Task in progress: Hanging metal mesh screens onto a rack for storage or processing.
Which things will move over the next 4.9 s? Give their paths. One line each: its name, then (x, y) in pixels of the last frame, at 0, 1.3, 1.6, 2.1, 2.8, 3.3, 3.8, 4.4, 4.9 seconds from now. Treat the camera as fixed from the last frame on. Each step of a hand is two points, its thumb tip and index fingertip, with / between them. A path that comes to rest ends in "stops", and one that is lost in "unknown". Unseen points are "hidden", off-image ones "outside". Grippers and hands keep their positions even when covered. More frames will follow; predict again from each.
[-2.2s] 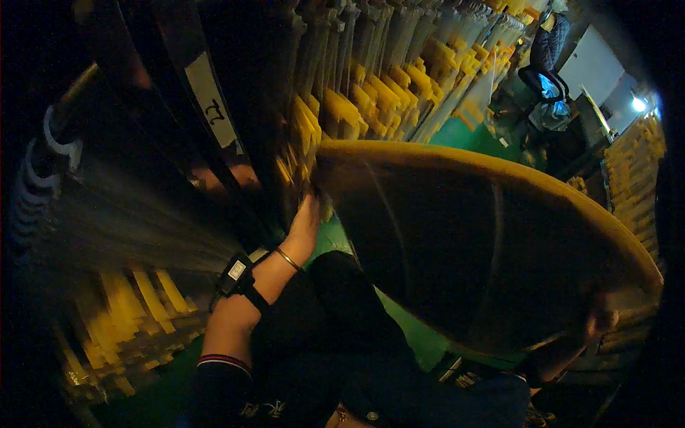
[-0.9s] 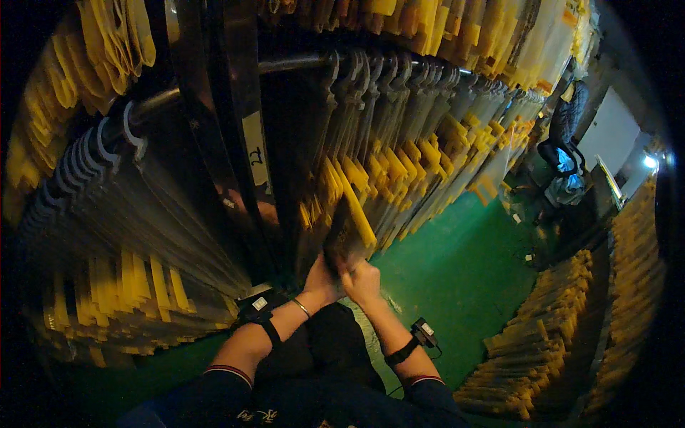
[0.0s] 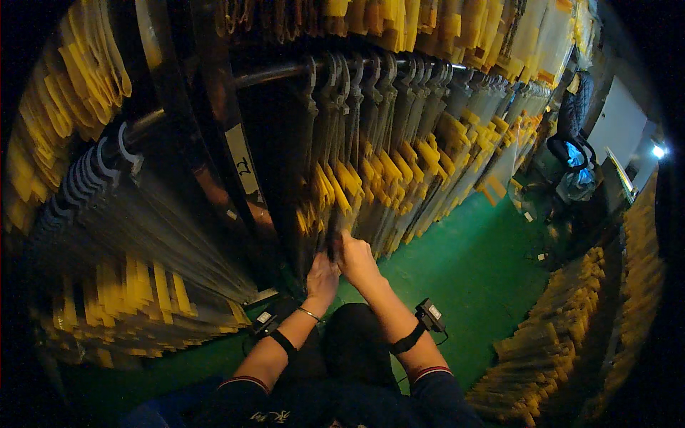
left hand: (335, 269)/(331, 253) (370, 321)/(361, 311) (371, 332)/(361, 314) (529, 282)/(507, 269) (609, 157)/(604, 160) (609, 165)/(606, 168) (610, 161)/(609, 162) (617, 158)/(618, 160) (616, 158)/(617, 160)
right hand: (338, 249)/(342, 237) (350, 257)/(353, 251) (400, 284)/(402, 274) (501, 275)/(501, 276) (580, 244)/(578, 246) (565, 288)/(563, 295) (592, 242)/(591, 255) (587, 202)/(585, 213) (586, 198)/(585, 209)

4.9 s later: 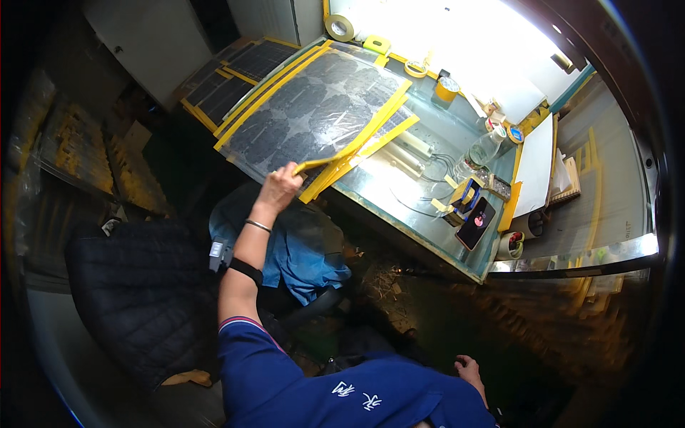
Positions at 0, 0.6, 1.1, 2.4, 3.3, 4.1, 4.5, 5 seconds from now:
bunch of yellow-edged screens in clear sleeves: (315, 112) (321, 110) (324, 95) (320, 87) (345, 180) (474, 349) (500, 365) (519, 411)
left hand: (295, 176)/(298, 173) (305, 184)/(302, 176) (274, 140)/(293, 127) (271, 129)/(277, 126) (409, 229)/(406, 226) (501, 357)/(489, 364) (511, 348)/(506, 345) (535, 407)/(534, 406)
right hand: (455, 365)/(458, 358) (450, 373)/(453, 366) (449, 376)/(452, 370) (452, 378)/(454, 372) (362, 261)/(384, 242) (479, 356)/(486, 344) (489, 376)/(493, 362) (503, 420)/(506, 420)

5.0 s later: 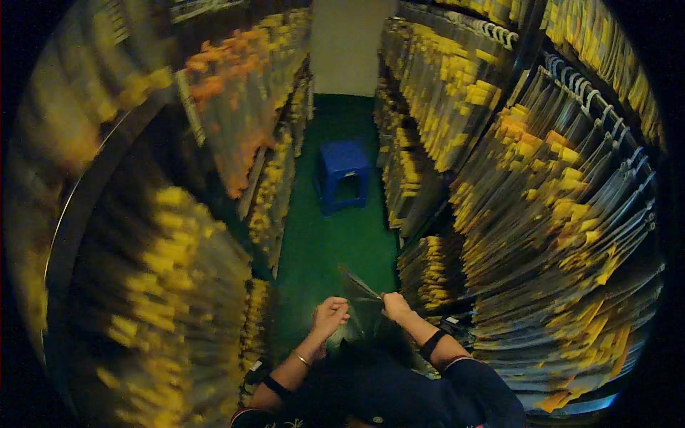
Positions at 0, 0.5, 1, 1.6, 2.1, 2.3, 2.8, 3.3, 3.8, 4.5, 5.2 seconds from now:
bunch of yellow-edged screens in clear sleeves: (362, 302) (380, 225) (394, 147) (355, 87) hidden hidden hidden (313, 133) (312, 145) (340, 164) (349, 282)
left hand: (346, 305)/(345, 300) (359, 203)/(359, 202) (352, 133)/(353, 132) (332, 115)/(331, 116) (325, 119)/(321, 121) (327, 116)/(323, 119) (314, 132)/(310, 137) (318, 133)/(314, 139) (323, 147)/(318, 154) (359, 186)/(361, 194) (372, 219)/(374, 223)
right hand: (383, 311)/(382, 298) (390, 234)/(395, 230) (395, 156)/(399, 154) (367, 93)/(367, 93) (332, 107)/(328, 107) (328, 116)/(323, 118) (313, 132)/(309, 137) (310, 130)/(305, 135) (310, 138)/(306, 146) (296, 160)/(297, 169) (334, 248)/(331, 253)

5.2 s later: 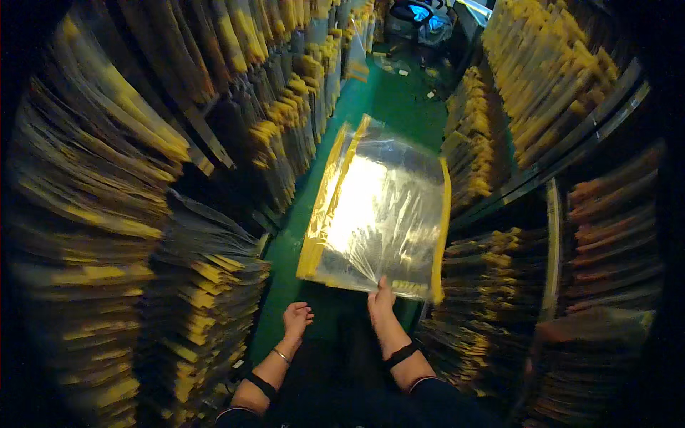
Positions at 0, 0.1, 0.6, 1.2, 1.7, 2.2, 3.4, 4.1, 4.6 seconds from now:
bunch of yellow-edged screens in clear sleeves: (380, 214) (379, 222) (371, 210) (368, 201) (367, 205) (365, 206) (359, 228) stops
left hand: (309, 307)/(305, 302) (335, 298)/(332, 290) (344, 256)/(339, 244) (333, 245)/(325, 235) (336, 245)/(334, 244) (305, 291)/(302, 285) (249, 313)/(245, 305) (251, 312)/(246, 304) (249, 319)/(248, 316)
right hand: (383, 274)/(384, 275) (380, 278)/(378, 274) (395, 277)/(401, 275) (396, 242)/(398, 241) (409, 241)/(415, 227) (412, 253)/(413, 249) (258, 276)/(257, 271) (262, 263)/(261, 258) (253, 307)/(249, 307)

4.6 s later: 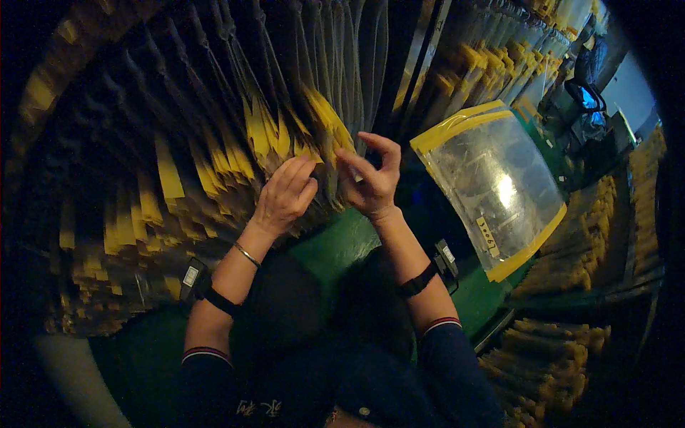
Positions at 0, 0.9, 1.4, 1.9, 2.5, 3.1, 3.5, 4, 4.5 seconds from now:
left hand: (311, 187)/(320, 175) (276, 187)/(276, 183) (286, 201)/(281, 186) (279, 199)/(275, 186) (283, 201)/(283, 180) (313, 193)/(310, 178) (295, 190)/(292, 178) (301, 192)/(307, 176) (310, 180)/(294, 189)
right hand: (342, 162)/(345, 148) (304, 169)/(300, 164) (321, 153)/(326, 151) (333, 147)/(332, 141) (333, 141)/(338, 135) (323, 155)/(331, 133) (333, 145)/(344, 133) (327, 156)/(331, 146) (343, 147)/(343, 134)

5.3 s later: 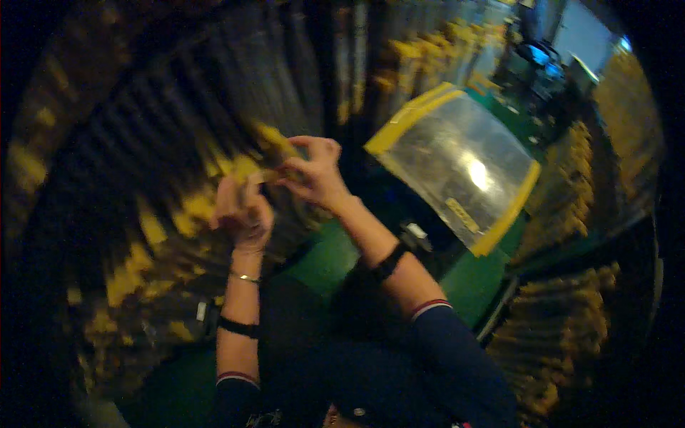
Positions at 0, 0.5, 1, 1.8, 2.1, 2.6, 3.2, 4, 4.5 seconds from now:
left hand: (256, 194)/(256, 179) (271, 194)/(253, 186) (258, 198)/(260, 194) (280, 198)/(267, 208) (275, 190)/(261, 203) (266, 196)/(261, 208) (283, 207)/(281, 198) (293, 216)/(293, 215) (294, 215)/(294, 196)
right hand: (282, 183)/(281, 166) (294, 182)/(283, 163) (305, 170)/(299, 165) (296, 175)/(288, 160) (294, 170)/(287, 158) (291, 164)/(286, 153) (288, 173)/(286, 161) (475, 246)/(478, 250) (502, 244)/(495, 243)

